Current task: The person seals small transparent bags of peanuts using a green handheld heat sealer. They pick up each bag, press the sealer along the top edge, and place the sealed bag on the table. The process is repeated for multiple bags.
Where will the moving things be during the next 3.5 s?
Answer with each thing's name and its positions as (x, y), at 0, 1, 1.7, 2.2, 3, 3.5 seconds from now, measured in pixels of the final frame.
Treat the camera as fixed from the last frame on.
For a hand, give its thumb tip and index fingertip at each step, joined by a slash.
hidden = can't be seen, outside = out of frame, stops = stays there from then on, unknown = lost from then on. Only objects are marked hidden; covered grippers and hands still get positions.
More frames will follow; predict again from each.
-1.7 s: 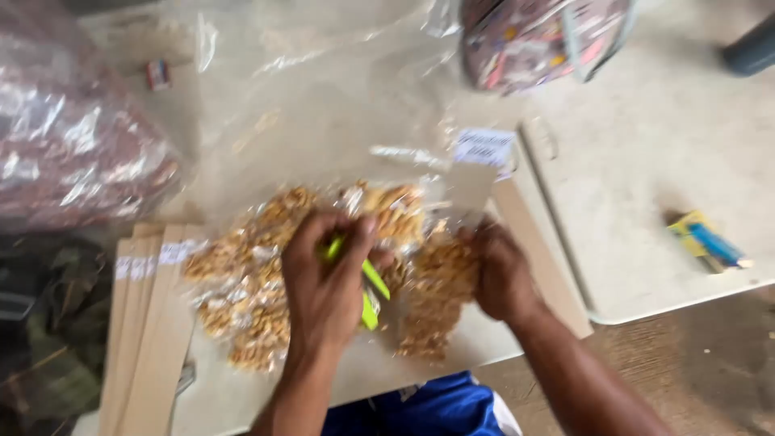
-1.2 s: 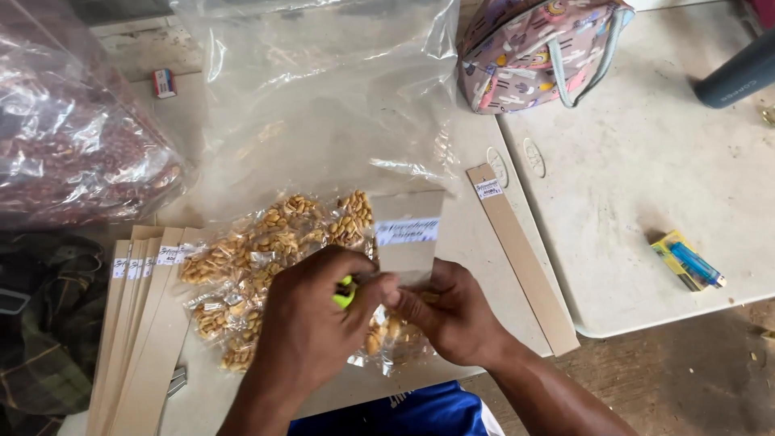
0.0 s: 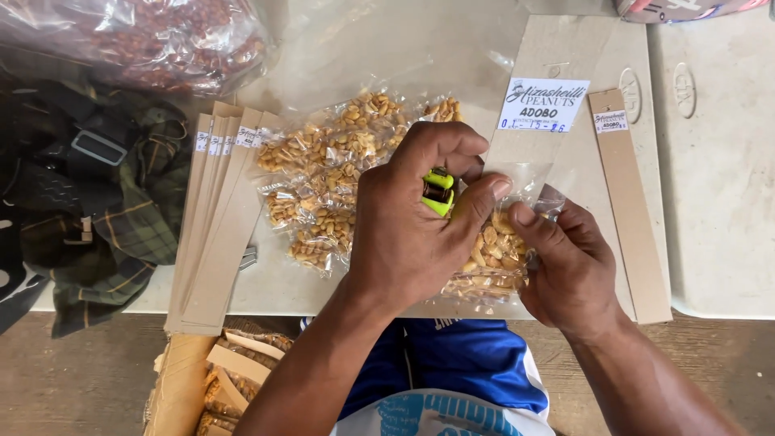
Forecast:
green handheld stapler-like sealer: (437, 193) (371, 367) (397, 182) (456, 180) (279, 130) (438, 268)
labeled cardboard strip filled with peanut bags: (523, 176) (534, 180) (529, 197) (523, 197) (504, 190) (501, 195)
left hand: (507, 185)/(478, 150) (388, 324)/(386, 319) (458, 191)/(425, 147) (512, 204)/(464, 166) (325, 96)/(330, 92) (548, 291)/(438, 203)
right hand: (520, 213)/(496, 191) (526, 205)/(517, 209) (517, 230)/(507, 224) (518, 224)/(516, 232) (502, 215)/(492, 207) (509, 237)/(481, 236)

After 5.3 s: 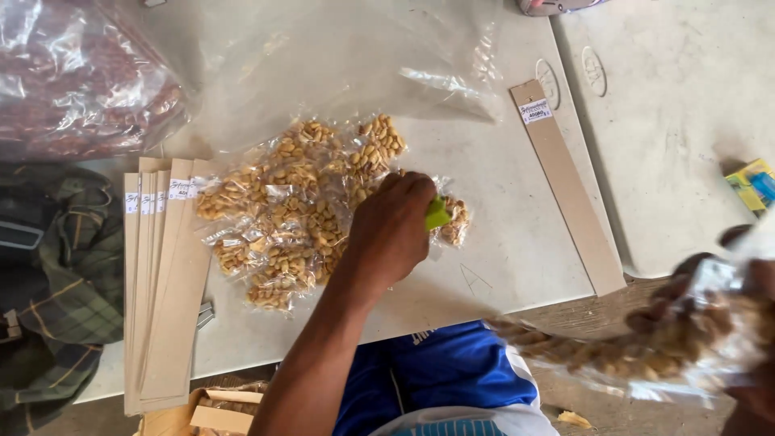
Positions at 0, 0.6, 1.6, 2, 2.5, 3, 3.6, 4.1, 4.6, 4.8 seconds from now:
green handheld stapler-like sealer: (436, 213) (462, 226) (467, 210) (468, 218) (451, 257) (380, 237) (421, 223) (380, 166) (414, 152) (401, 149)
labeled cardboard strip filled with peanut bags: hidden (652, 250) (553, 205) (558, 205) (548, 226) (524, 230) (517, 228) (513, 226) (506, 225) (500, 218)
small clear bag of peanuts: (452, 223) hidden (528, 248) (541, 251) (538, 274) (506, 273) (502, 271) (495, 259) (488, 268) (484, 276)
left hand: (414, 221)/(421, 200) (437, 217)/(445, 216) (510, 204)/(480, 196) (530, 197)/(497, 197) (518, 233)/(488, 234) (448, 216)/(428, 214) (487, 215)/(451, 209) (406, 109)/(441, 129) (462, 98)/(447, 165) (465, 109)/(449, 165)

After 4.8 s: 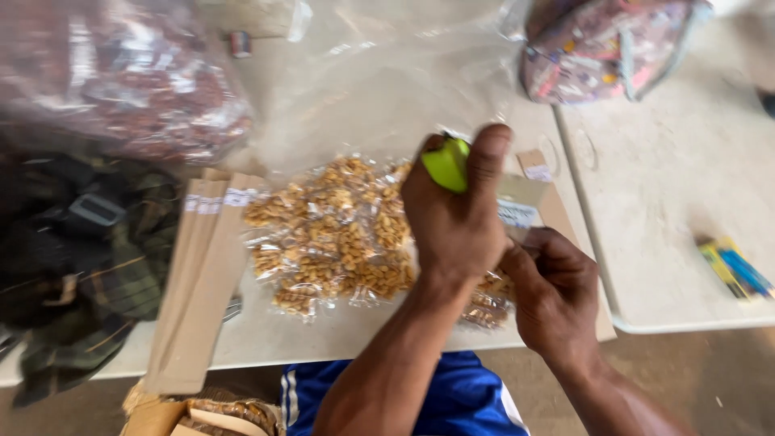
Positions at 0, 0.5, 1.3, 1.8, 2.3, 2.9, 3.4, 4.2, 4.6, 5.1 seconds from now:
green handheld stapler-like sealer: (448, 165) (309, 432) outside outside outside (273, 417) (301, 302) (289, 321) (296, 327) (278, 324)
labeled cardboard strip filled with peanut bags: (509, 236) outside outside outside outside hidden hidden hidden hidden hidden
long labeled cardboard strip: (561, 224) (561, 224) (561, 224) (561, 224) (561, 224) (560, 236) (570, 243) (569, 233) (560, 232) (540, 219)
small clear bag of peanuts: (490, 291) outside outside hidden hidden hidden hidden hidden hidden hidden
left hand: (496, 140)/(478, 183) outside/(340, 399) outside outside outside/(214, 394) (296, 414)/(282, 385) (301, 312)/(299, 279) (298, 294)/(290, 297) (307, 305)/(298, 294) (279, 326)/(271, 311)
right hand: (504, 246)/(502, 250) (481, 412)/(479, 384) (556, 302)/(525, 288) (593, 314)/(564, 302) (614, 309)/(616, 295) (568, 298)/(597, 284) (586, 309)/(604, 285) (592, 323)/(627, 324) (585, 319)/(610, 308) unknown

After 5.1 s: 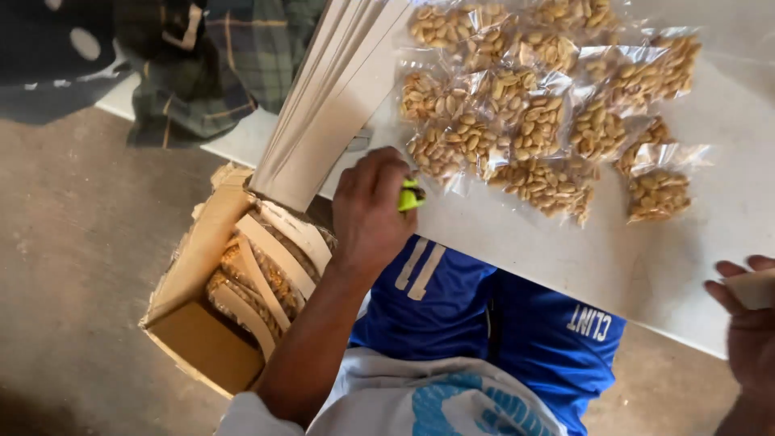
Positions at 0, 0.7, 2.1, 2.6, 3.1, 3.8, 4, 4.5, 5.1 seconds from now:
green handheld stapler-like sealer: (411, 195) (380, 182) (596, 236) (602, 247) (602, 266) (600, 237) (583, 226) (412, 220) (324, 135)
stack of labeled cardboard strips: (329, 91) (329, 91) (329, 91) (329, 91) (329, 91) (329, 91) (329, 91) (329, 91) (358, 70)
small clear bag of peanuts: hidden hidden (633, 300) (624, 303) (631, 307) (641, 286) (638, 275) (684, 256) (669, 252)
left hand: (407, 197)/(411, 179) (392, 176)/(387, 161) (647, 256)/(624, 241) (652, 265)/(629, 251) (652, 273)/(630, 267) (671, 246)/(641, 233) (637, 238)/(615, 224) (418, 191)/(416, 178) (330, 153)/(306, 122)

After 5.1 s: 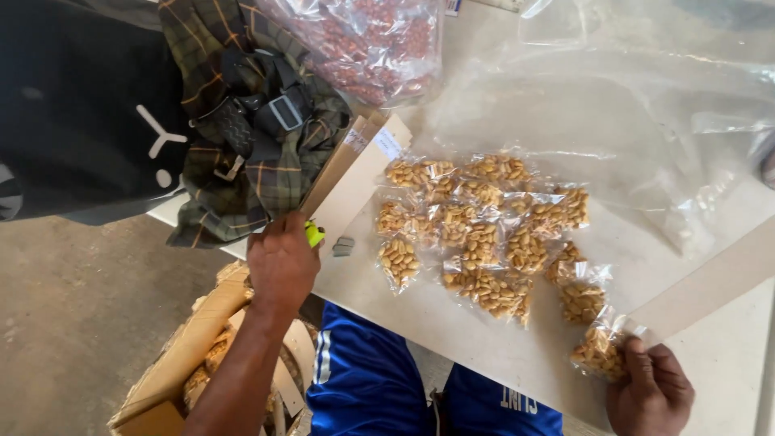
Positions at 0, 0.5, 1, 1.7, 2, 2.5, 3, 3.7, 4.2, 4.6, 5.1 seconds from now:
green handheld stapler-like sealer: (314, 234) (356, 282) (525, 326) (525, 321) (515, 321) (414, 360) (411, 419) (521, 265) (514, 307) (480, 259) (492, 338)
long labeled cardboard strip: (721, 279) (696, 247) (655, 227) (658, 240) (644, 224) (641, 220) (714, 255) (627, 234) (650, 246) (744, 360) (769, 354)
small clear bag of peanuts: (602, 346) (570, 354) (555, 374) (554, 371) (549, 365) (538, 351) (589, 370) (539, 357) (548, 378) (620, 435) (628, 434)
small clear bag of peanuts: (503, 294) (503, 294) (503, 294) (503, 294) (503, 294) (503, 294) (503, 294) (503, 294) (503, 294) (503, 294) (540, 340)
left hand: (317, 248)/(300, 224) (385, 276)/(375, 263) (573, 345)/(557, 318) (575, 345)/(559, 319) (566, 339)/(550, 314) (448, 357)/(450, 358) (445, 433)/(425, 419) (548, 253)/(550, 260) (545, 295)/(537, 316) (453, 271)/(497, 224) (465, 338)/(514, 285)
right hand: (635, 340)/(631, 350) (605, 348)/(602, 359) (580, 363)/(565, 343) (577, 364)/(571, 345) (567, 357)/(564, 343) (579, 349)/(575, 352) (633, 372)/(641, 375) (572, 351)/(566, 339) (580, 376)/(575, 371) outside outside

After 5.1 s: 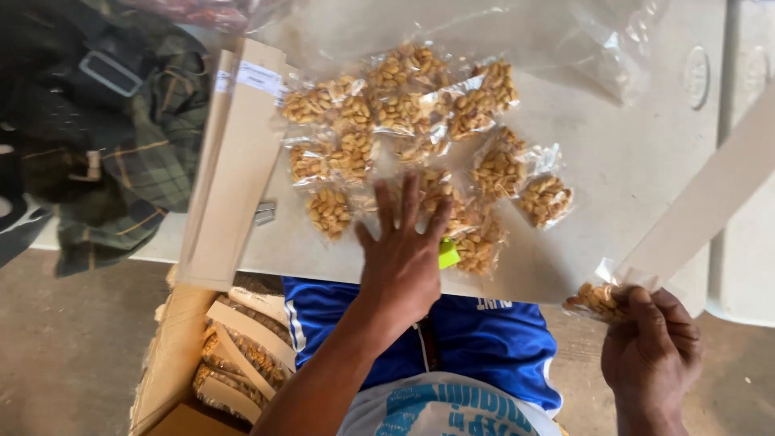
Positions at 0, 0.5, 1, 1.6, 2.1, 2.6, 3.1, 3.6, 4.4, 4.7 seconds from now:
green handheld stapler-like sealer: (448, 253) (464, 165) (405, 327) (498, 196) (414, 219) (459, 218) (435, 181) (448, 193) (446, 180) (471, 178)
long labeled cardboard strip: (721, 182) (713, 172) (634, 137) (693, 125) (563, 103) (543, 103) (541, 102) (526, 103) (526, 101) (565, 101)
small clear bag of peanuts: (598, 299) (587, 297) (537, 314) (566, 287) (500, 270) (490, 271) (490, 266) (483, 267) (490, 266) (489, 275)
small clear bag of peanuts: (480, 246) (474, 266) (474, 266) hidden hidden hidden hidden hidden hidden hidden
left hand: (422, 262)/(457, 192) (429, 168)/(460, 114) (400, 326)/(418, 265) (470, 203)/(491, 159) (470, 224)/(459, 223) (491, 231)/(481, 219) (464, 153)/(463, 163) (488, 158)/(471, 189) (484, 162)/(475, 198) (513, 171)/(495, 201)
right hand: (639, 292)/(649, 296) (623, 293)/(633, 293) (572, 302)/(571, 301) (603, 282)/(599, 292) (530, 255)/(524, 259) (517, 246)/(510, 249) (515, 248)/(507, 256) (510, 249)/(501, 250) (494, 239)/(487, 243) (501, 248)/(495, 255)

